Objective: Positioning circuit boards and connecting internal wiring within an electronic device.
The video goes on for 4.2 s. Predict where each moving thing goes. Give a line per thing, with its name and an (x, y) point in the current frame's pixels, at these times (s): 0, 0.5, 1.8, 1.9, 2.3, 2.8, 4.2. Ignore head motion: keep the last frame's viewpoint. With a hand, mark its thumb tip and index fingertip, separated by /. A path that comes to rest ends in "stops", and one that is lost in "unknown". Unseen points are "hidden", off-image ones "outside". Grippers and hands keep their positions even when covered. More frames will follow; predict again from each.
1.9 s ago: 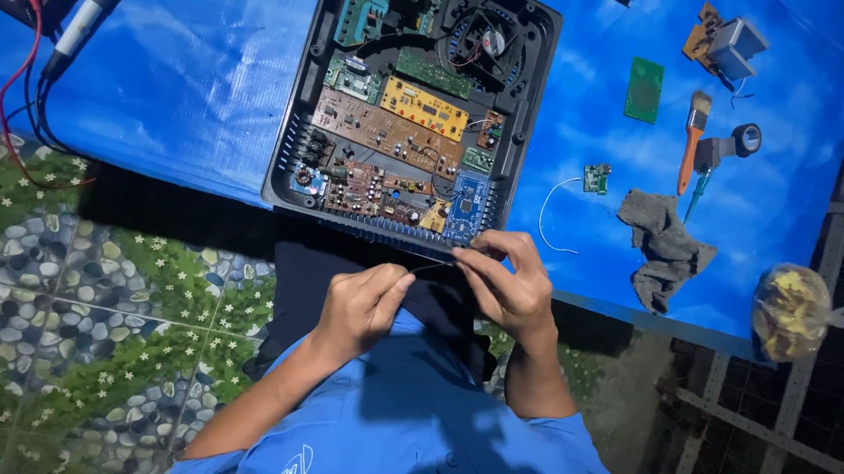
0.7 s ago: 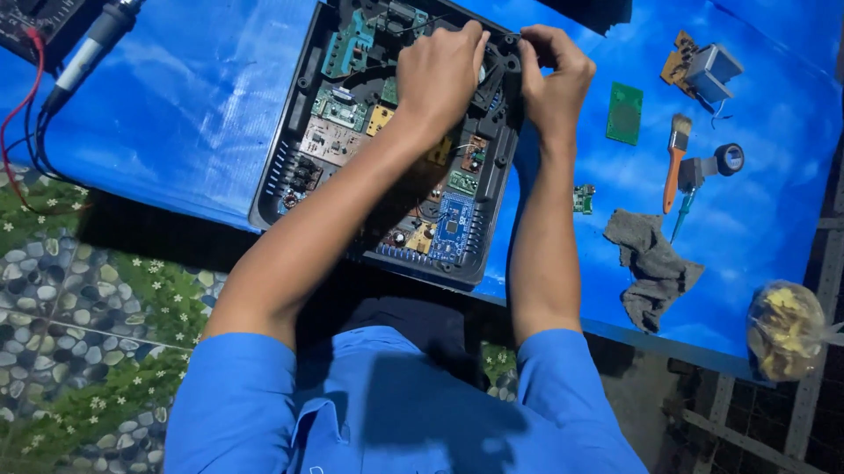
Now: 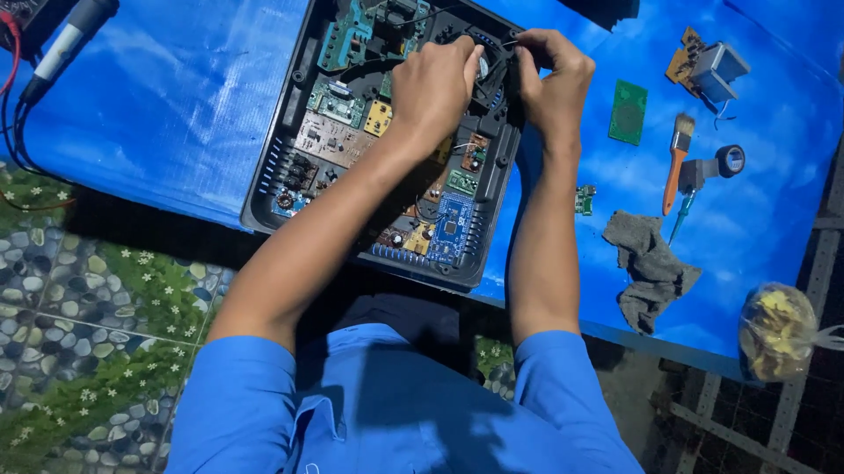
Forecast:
thin black wire: (501, 43) (499, 47) (481, 32) (490, 36) (501, 60) (516, 59) (328, 185)
left hand: (479, 49)/(463, 62) (475, 48)/(459, 61) (431, 17)/(417, 42) (437, 37)/(423, 63) (489, 78)/(467, 101) (501, 76)/(486, 95) (312, 206)/(323, 199)
right hand: (522, 46)/(516, 41) (522, 49)/(516, 44) (513, 41)/(507, 36) (517, 41)/(511, 36) (520, 51)/(513, 48) (524, 57)/(524, 50) (476, 139)/(477, 134)

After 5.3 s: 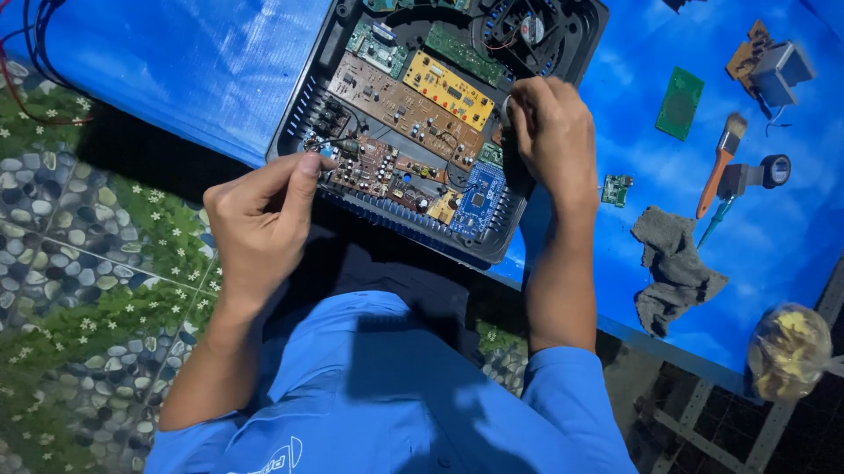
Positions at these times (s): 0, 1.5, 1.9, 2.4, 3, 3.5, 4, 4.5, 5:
thin black wire: (332, 140) (317, 135) (304, 135) (296, 126) (320, 151) (505, 198) (525, 215) (631, 119) (602, 41)
short white wire: (505, 105) (434, 36) (408, 33) (414, 38) (625, 101) (620, 105) (620, 105) (620, 105) hidden
left hand: (313, 162)/(330, 160) (309, 157)/(319, 160) (295, 162)/(302, 161) (294, 159)/(300, 163) (304, 170)/(323, 173) (477, 234)/(494, 221) (465, 245)/(472, 237) (442, 245)/(446, 242) (295, 172)/(310, 178)
right hand: (517, 102)/(517, 95) (460, 50)/(457, 49) (437, 44)/(434, 43) (442, 46)/(439, 46) (627, 115)/(625, 115) (519, 189)/(489, 181) (589, 178)/(559, 194) (640, 142)/(614, 121) (611, 45)/(603, 66)

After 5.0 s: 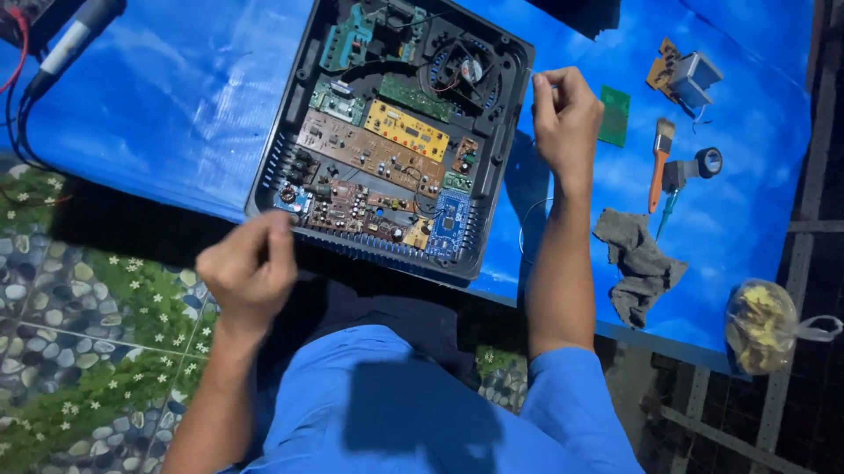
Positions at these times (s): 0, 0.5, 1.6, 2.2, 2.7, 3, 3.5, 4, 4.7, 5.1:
thin black wire: (531, 75) (509, 61) (503, 66) (493, 67) (514, 82) (517, 81) (525, 94) (524, 94) (528, 90) (529, 89)
left hand: (275, 219)/(289, 224) (263, 166)/(253, 156) (258, 172)/(263, 161) (258, 172)/(264, 163) (257, 173)/(265, 165) (256, 175)/(261, 162) (374, 178)/(369, 152) (458, 151)/(461, 145) (464, 151)/(463, 178) (499, 124)/(475, 131)
right hand: (539, 77)/(536, 95) (514, 62)/(512, 70) (513, 68)/(515, 68) (500, 64)/(504, 63) (508, 123)/(528, 102) (522, 105)/(526, 112) (529, 129)/(527, 127) (532, 127)/(538, 109) (520, 118)/(522, 117) (522, 121)/(520, 118)

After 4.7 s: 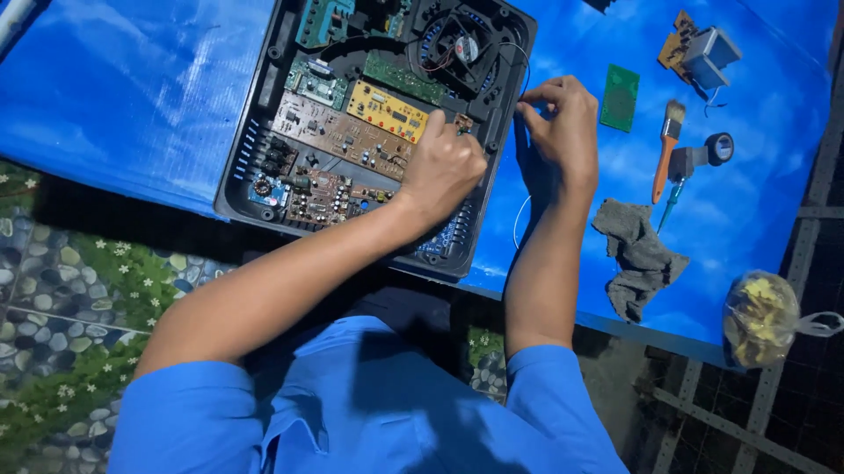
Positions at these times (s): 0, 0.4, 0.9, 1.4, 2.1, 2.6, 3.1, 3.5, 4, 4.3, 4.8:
thin black wire: (527, 71) (529, 70) (513, 67) (496, 78) (489, 84) (488, 83) (479, 97) (491, 93) (471, 103) (473, 91) (472, 89)
left hand: (456, 140)/(455, 168) (493, 112)/(466, 120) (447, 141)/(448, 149) (489, 130)/(483, 127) (485, 113)/(487, 118) (486, 110)/(486, 105) (463, 131)/(463, 127) (455, 113)/(447, 96) (446, 150)/(447, 158) (446, 149)/(447, 166) (445, 150)/(446, 167)
right hand: (518, 101)/(521, 101) (520, 105)/(519, 102) (519, 76)/(516, 71) (502, 73)/(500, 63) (491, 83)/(495, 70) (489, 90)/(488, 76) (484, 95)/(484, 99) (498, 99)/(495, 98) (478, 98)/(480, 101) (472, 94)/(474, 98) (470, 92)/(473, 93)

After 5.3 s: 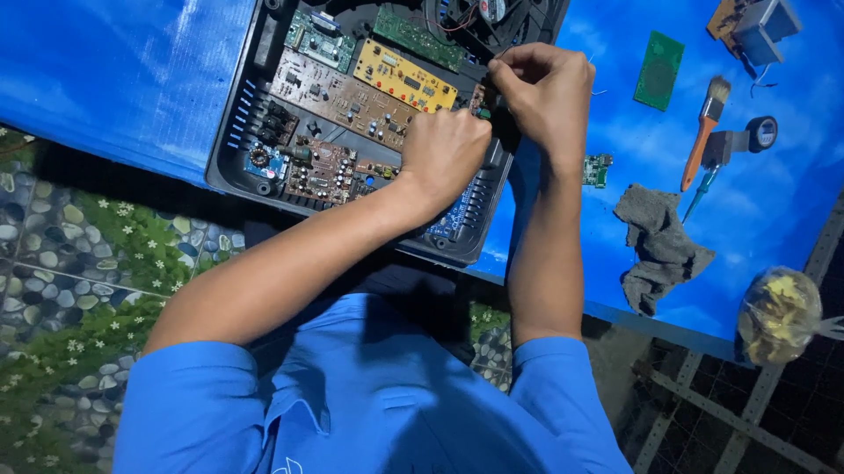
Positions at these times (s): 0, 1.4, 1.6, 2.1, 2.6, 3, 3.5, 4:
left hand: (464, 126)/(465, 146) (458, 126)/(456, 144) (455, 125)/(451, 151) (447, 129)/(449, 152) (448, 128)/(449, 149) (448, 128)/(450, 148) (448, 129)/(451, 149) (439, 132)/(445, 142)

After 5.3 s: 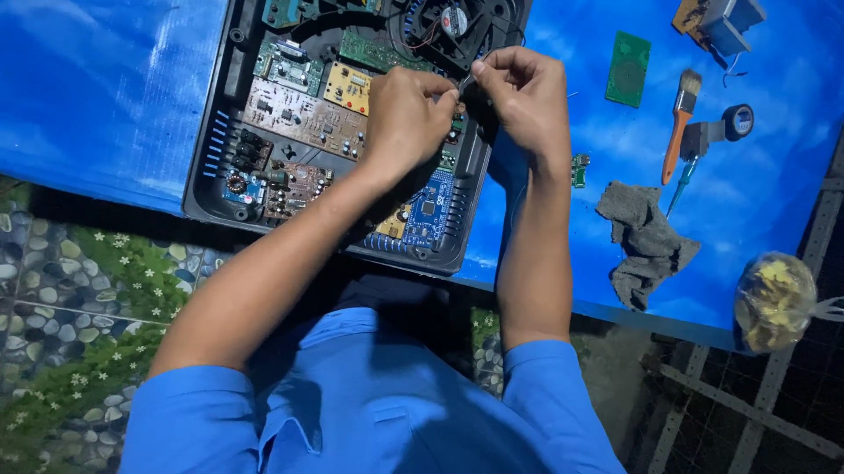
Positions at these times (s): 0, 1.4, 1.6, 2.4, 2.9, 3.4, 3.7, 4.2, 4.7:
thin black wire: (468, 76) (476, 61) (474, 60) (472, 59) (466, 63) stops
left hand: (458, 93)/(458, 90) (433, 150)/(434, 180) (434, 153)/(437, 179) (436, 156)/(440, 178) (437, 151)/(439, 178) (436, 153)/(439, 175) (436, 154)/(439, 177) (435, 152)/(439, 177) (437, 155)/(439, 168)

